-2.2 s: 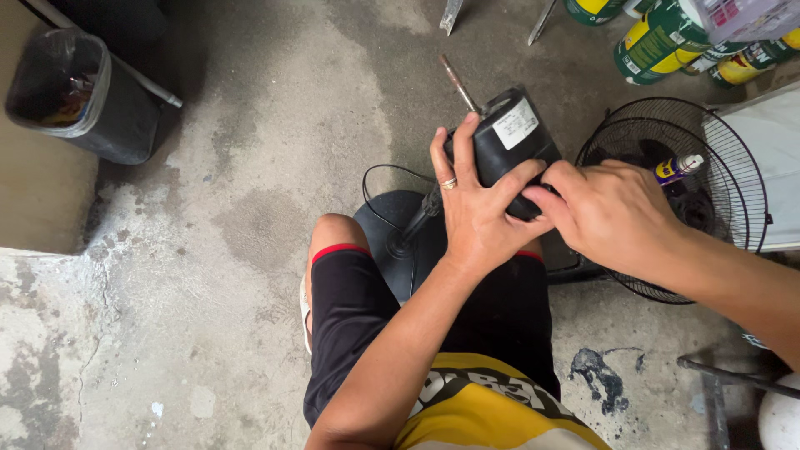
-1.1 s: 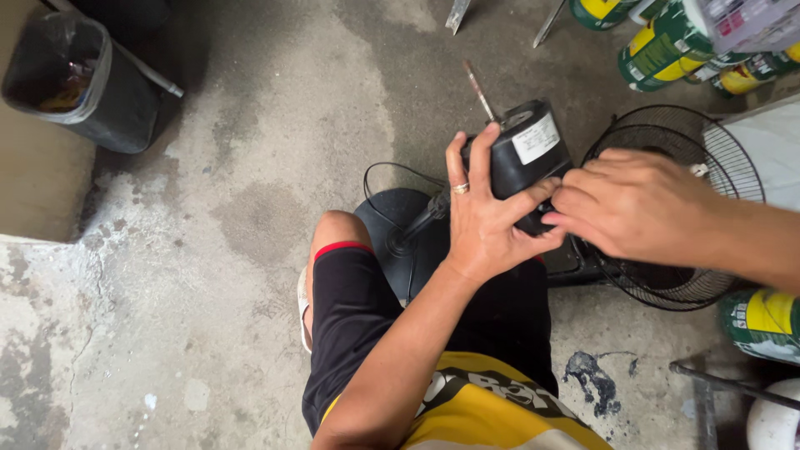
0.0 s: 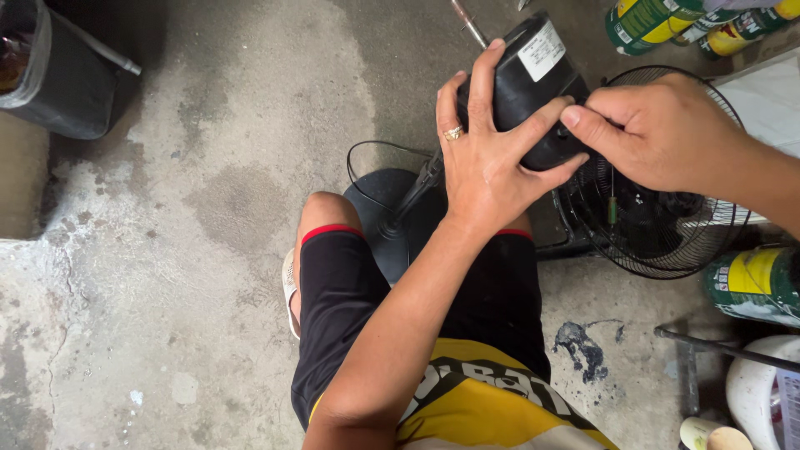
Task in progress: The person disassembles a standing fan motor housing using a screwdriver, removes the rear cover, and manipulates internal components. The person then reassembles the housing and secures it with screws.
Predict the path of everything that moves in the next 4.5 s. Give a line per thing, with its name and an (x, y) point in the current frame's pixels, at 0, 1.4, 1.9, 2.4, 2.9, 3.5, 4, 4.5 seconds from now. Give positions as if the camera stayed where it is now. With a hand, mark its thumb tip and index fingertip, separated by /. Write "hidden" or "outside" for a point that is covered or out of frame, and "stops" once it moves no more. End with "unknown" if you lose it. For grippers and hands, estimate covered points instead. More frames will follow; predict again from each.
black standing fan with motor housing: (528, 90) (489, 74) (477, 90) (519, 86) (533, 72) (617, 70) (549, 55) (429, 69)
left hand: (575, 154)/(565, 104) (464, 137)/(452, 116) (464, 170)/(448, 134) (471, 135)/(468, 65) (494, 128)/(482, 57) (560, 144)/(546, 79) (551, 126)/(509, 74) (416, 131)/(410, 79)
right hand: (571, 121)/(605, 136) (517, 100)/(521, 69) (546, 130)/(559, 57) (495, 158)/(535, 101) (520, 141)/(532, 103) (668, 76)/(649, 56) (587, 100)/(574, 93) (645, 207)/(657, 211)

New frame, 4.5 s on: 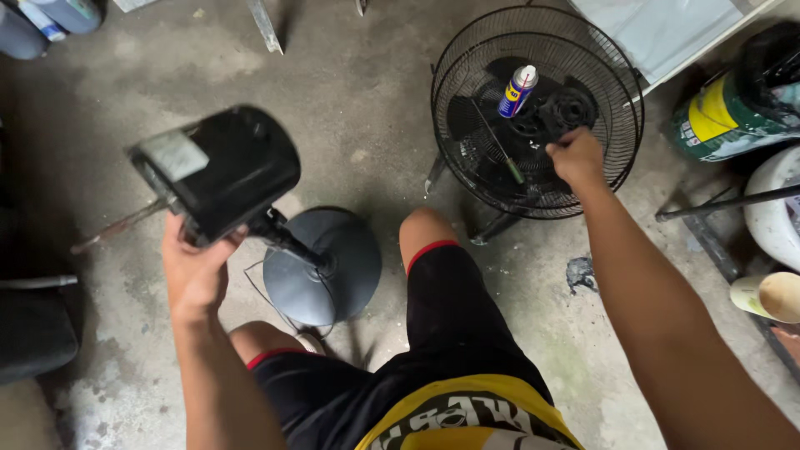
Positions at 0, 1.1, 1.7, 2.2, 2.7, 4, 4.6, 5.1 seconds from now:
black standing fan with motor housing: (219, 172) (166, 154) (64, 172) (66, 174) (68, 168) (62, 180) (82, 159) (32, 215)
green-handled screwdriver: (504, 153) (503, 162) (217, 226) (200, 223) (190, 228) (132, 250) (100, 222) (16, 303)
left hand: (241, 232)/(208, 190) (232, 178)/(207, 158) (170, 198)/(139, 178) (164, 191)/(138, 176) (174, 191)/(141, 176) (168, 201)/(128, 182) (178, 190)/(94, 180) (144, 227)/(128, 212)
right hand: (547, 142)/(561, 139) (511, 183)/(520, 174) (269, 238)/(275, 218) (253, 235)/(258, 217) (248, 238)/(246, 226) (209, 254)/(206, 247) (197, 228)/(173, 217) (116, 292)/(88, 283)

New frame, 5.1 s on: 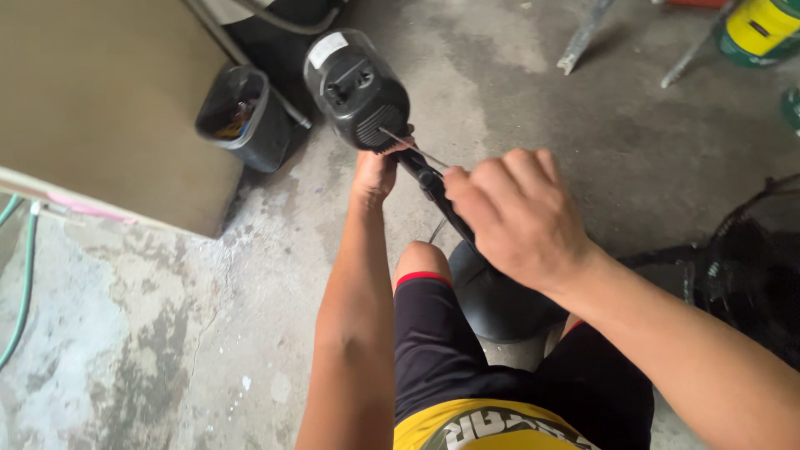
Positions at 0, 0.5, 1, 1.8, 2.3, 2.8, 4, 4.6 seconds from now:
black standing fan with motor housing: (356, 91) (388, 77) (410, 65) (445, 83) (548, 89) (552, 112) (528, 183) (543, 161)
green-handled screwdriver: (438, 162) (453, 185) (517, 153) (604, 218) (645, 249) (661, 275) (523, 339) hidden
left hand: (406, 143)/(402, 125) (432, 134)/(417, 105) (451, 122)/(435, 94) (470, 116)/(433, 82) (536, 157)/(521, 90) (552, 158)/(542, 120) (528, 205)/(463, 138) (548, 152)/(509, 98)
right hand: (452, 190)/(453, 173) (458, 208)/(443, 203) (533, 181)/(537, 164) (587, 216)/(608, 190) (646, 274)/(661, 269) (663, 309)/(677, 294) (523, 326)/(505, 322) (598, 253)/(590, 274)

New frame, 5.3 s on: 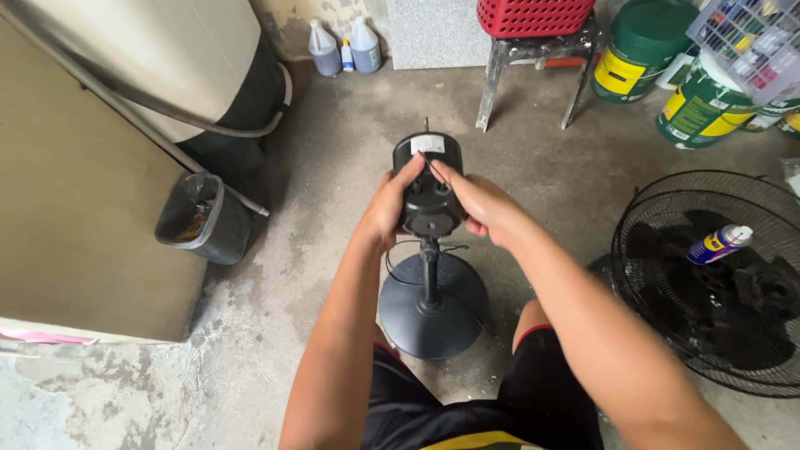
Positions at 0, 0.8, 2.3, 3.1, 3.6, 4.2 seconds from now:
green-handled screwdriver: hidden (515, 248) (441, 257) (467, 240) (456, 247) (450, 265)
left hand: (415, 158)/(414, 172) (369, 185)/(355, 178) (432, 215)/(393, 192) (443, 212)/(397, 193) (407, 221)/(415, 224) (412, 211)/(431, 214)
right hand: (439, 163)/(442, 200) (500, 196)/(489, 204) (449, 300)/(453, 284) (480, 267)/(485, 245) (478, 287)/(455, 257) (464, 318)/(436, 302)

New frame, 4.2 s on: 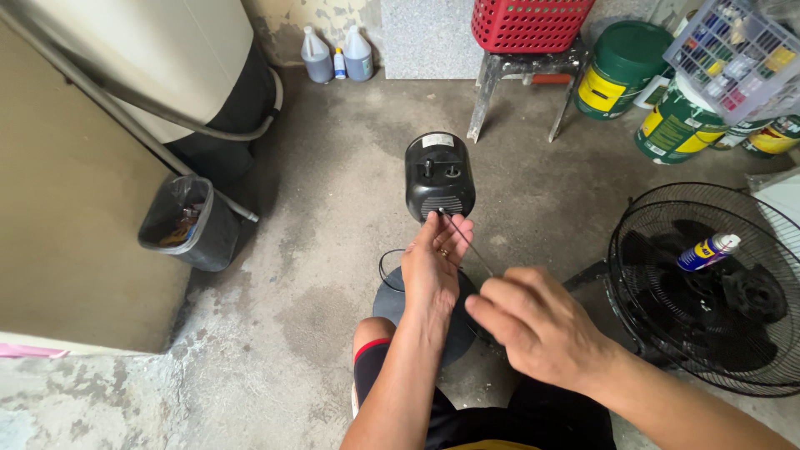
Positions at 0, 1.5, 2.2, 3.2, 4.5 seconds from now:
green-handled screwdriver: (484, 264) hidden hidden (676, 283) (501, 188)
black wire fan grille holding blades and parts: (715, 290) (715, 290) (715, 290) (715, 290) (699, 292)
black plastic stool: (619, 306) (619, 306) (619, 306) (619, 306) (575, 281)
left hand: (430, 214)/(447, 218) (442, 210)/(430, 210) (488, 253)/(475, 256) (600, 277)/(604, 290) (572, 260)/(609, 275)
right hand: (496, 316)/(474, 299) (453, 216)/(452, 207) (509, 257)/(501, 248) (686, 306)/(678, 291) (782, 354)/(783, 334)

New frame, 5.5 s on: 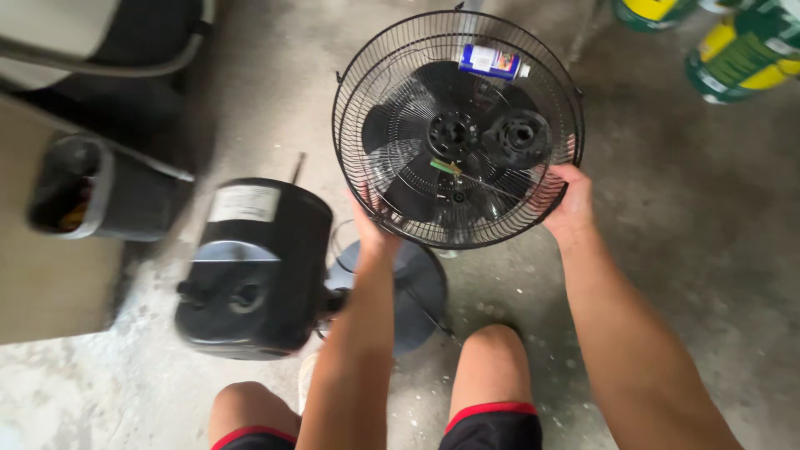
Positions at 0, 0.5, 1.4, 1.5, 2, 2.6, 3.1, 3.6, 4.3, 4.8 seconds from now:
black standing fan with motor housing: (254, 267) (254, 267) (115, 249) (37, 244) (39, 234) outside outside outside outside outside
black wire fan grille holding blades and parts: (458, 129) (442, 129) (454, 150) stops
blue and yellow WD-40 can: (492, 61) (461, 79) (472, 102) stops
black plastic stool: (480, 260) (447, 241) (336, 270) stops
left hand: (350, 188)/(380, 172) (445, 369)/(444, 381) (227, 362)/(222, 352) (160, 389)/(152, 377) (115, 349)/(88, 323) (99, 291)/(3, 246) (51, 286)/outside (70, 291)/outside (59, 297)/(13, 239) (20, 302)/(24, 236)
right hand: (554, 163)/(543, 159) (548, 154)/(532, 152) (251, 303)/(262, 281) (214, 285)/(220, 266) (226, 273)/(226, 252) (189, 247)/(178, 175) (99, 229)/(95, 183) (72, 344)/(80, 192) (64, 312)/(11, 227) (172, 211)/(183, 173)

